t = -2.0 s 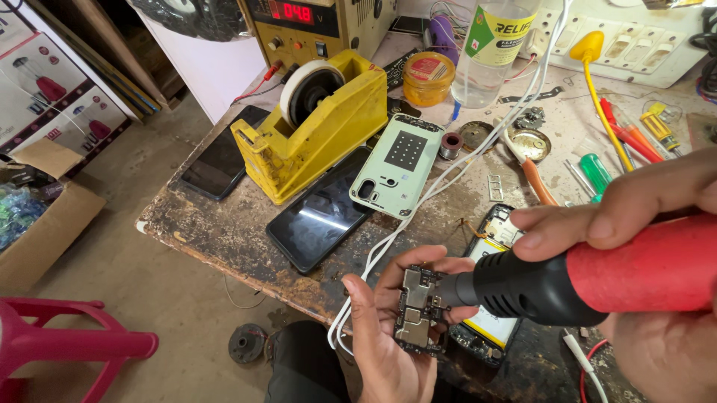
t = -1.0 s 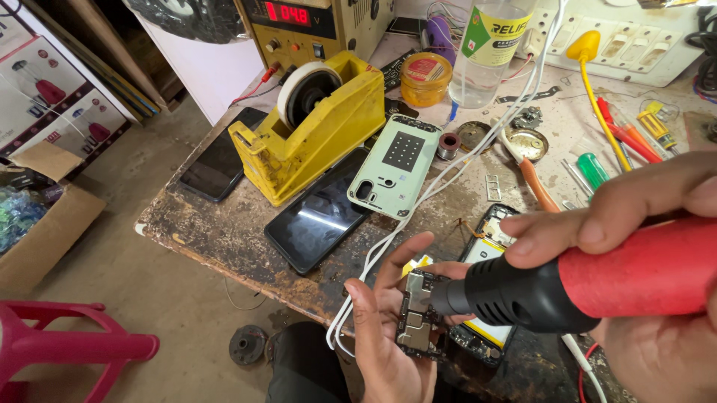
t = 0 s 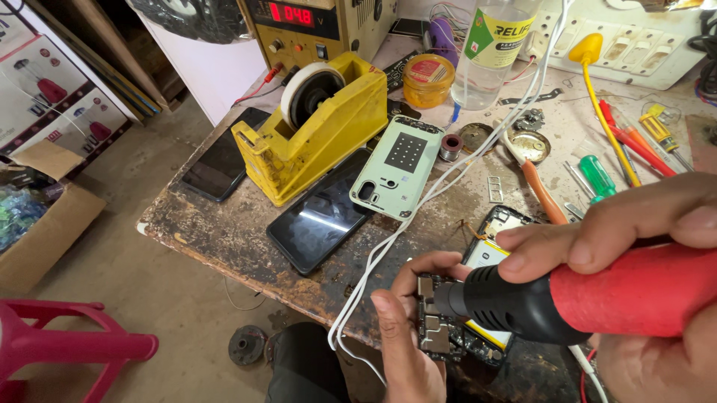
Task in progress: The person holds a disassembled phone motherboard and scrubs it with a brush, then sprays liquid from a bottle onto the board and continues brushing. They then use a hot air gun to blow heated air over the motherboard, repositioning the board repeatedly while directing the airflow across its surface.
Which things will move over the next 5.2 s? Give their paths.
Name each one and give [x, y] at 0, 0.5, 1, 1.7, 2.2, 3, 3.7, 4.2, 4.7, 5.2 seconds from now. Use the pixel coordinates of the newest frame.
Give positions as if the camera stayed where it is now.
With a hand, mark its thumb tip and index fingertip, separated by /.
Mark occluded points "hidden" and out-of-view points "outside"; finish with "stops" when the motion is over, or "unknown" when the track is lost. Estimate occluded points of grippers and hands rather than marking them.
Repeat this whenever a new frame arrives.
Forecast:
red and black hot air gun: [569, 299] [567, 296] [566, 293] [572, 286] [571, 287] [565, 304] [563, 312] [566, 307] [564, 311] [562, 316]
left hand: [371, 293]/[451, 258] [373, 289]/[449, 257] [370, 288]/[448, 257] [364, 288]/[433, 267] stops
right hand: [702, 256]/[658, 229] [689, 252]/[640, 230] [671, 244]/[635, 225] [602, 249]/[647, 209] [657, 230]/[640, 217] [675, 241]/[649, 225] [682, 256]/[651, 238] [689, 258]/[657, 236] [687, 259]/[659, 238] [674, 269]/[661, 241]

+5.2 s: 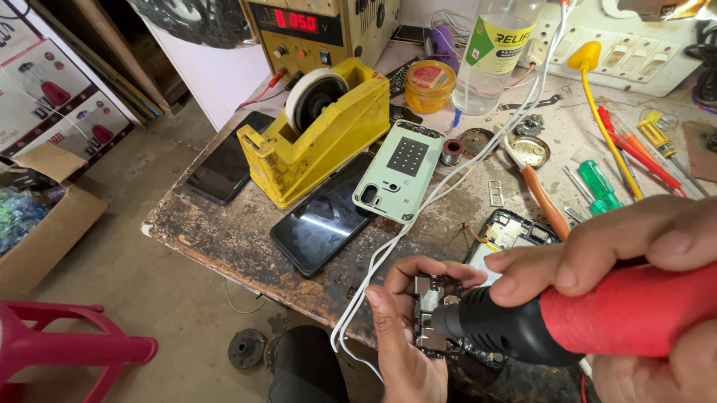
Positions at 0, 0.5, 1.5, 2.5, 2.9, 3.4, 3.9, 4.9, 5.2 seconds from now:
phone motherboard with metal shields: [436, 316] [434, 315] [432, 312] [422, 302] stops
red and black hot air gun: [561, 318] [569, 306] [565, 318] [567, 299] [565, 300] [572, 277] [552, 288] [566, 262] [564, 259]
left hand: [365, 291]/[438, 273] [362, 288]/[437, 271] [358, 287]/[435, 268] [383, 284]/[419, 256] [389, 294]/[420, 250] [363, 276]/[416, 249] [362, 275]/[416, 248] [380, 272]/[417, 253] [383, 273]/[416, 252]
right hand: [669, 271]/[656, 244] [678, 249]/[660, 232] [695, 266]/[660, 250] [708, 268]/[641, 239] [702, 268]/[639, 230] [694, 244]/[649, 213] [603, 249]/[613, 222] [654, 231]/[630, 204] [655, 236]/[619, 203]

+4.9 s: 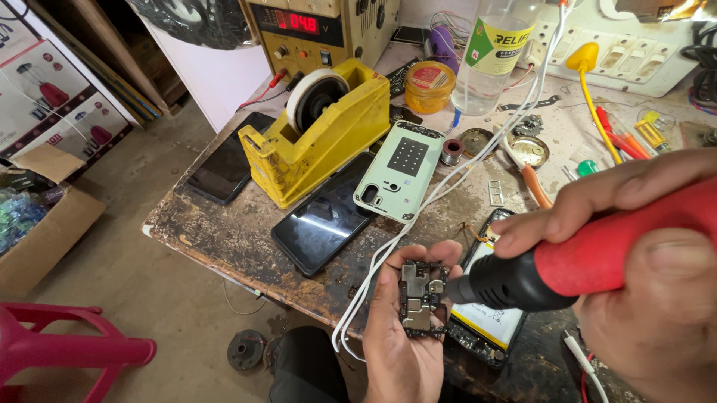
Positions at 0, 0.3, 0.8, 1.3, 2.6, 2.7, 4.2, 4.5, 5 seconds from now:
red and black hot air gun: [567, 260] [564, 257] [574, 246] [561, 260] [546, 281] [545, 283] [551, 269] [554, 271] [565, 273]
left hand: [380, 271]/[417, 252] [383, 272]/[416, 252] [372, 271]/[425, 246] [364, 268]/[428, 240] [368, 278]/[419, 258] [367, 277]/[419, 259] [364, 273]/[419, 259] [382, 272]/[421, 255] [399, 283]/[420, 255]
right hand: [654, 229]/[630, 202] [654, 233]/[619, 201] outside/[635, 203] [679, 232]/[622, 207] [648, 323]/[592, 231] [642, 320]/[592, 232] [641, 278]/[609, 228] [644, 288]/[611, 225] [670, 258]/[621, 201]

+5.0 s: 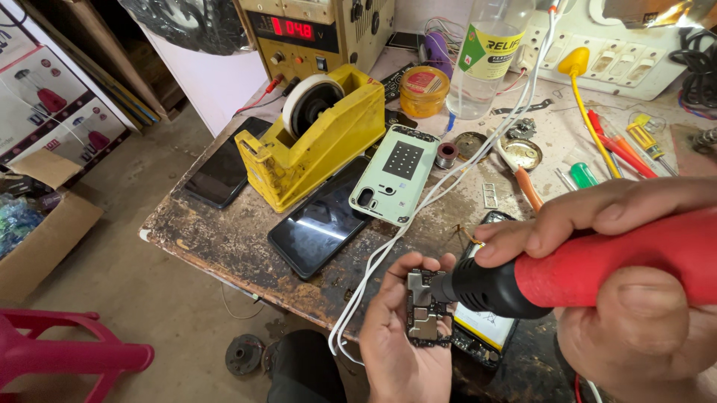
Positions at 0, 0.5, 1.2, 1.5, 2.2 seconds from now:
left hand: [394, 286]/[415, 258] [406, 297]/[419, 260] [404, 294]/[419, 254] [404, 294]/[419, 257] [374, 277]/[419, 261]
right hand: [650, 256]/[606, 202] [615, 294]/[628, 258] [619, 255]/[633, 216] [586, 261]/[621, 224] [645, 264]/[618, 221]

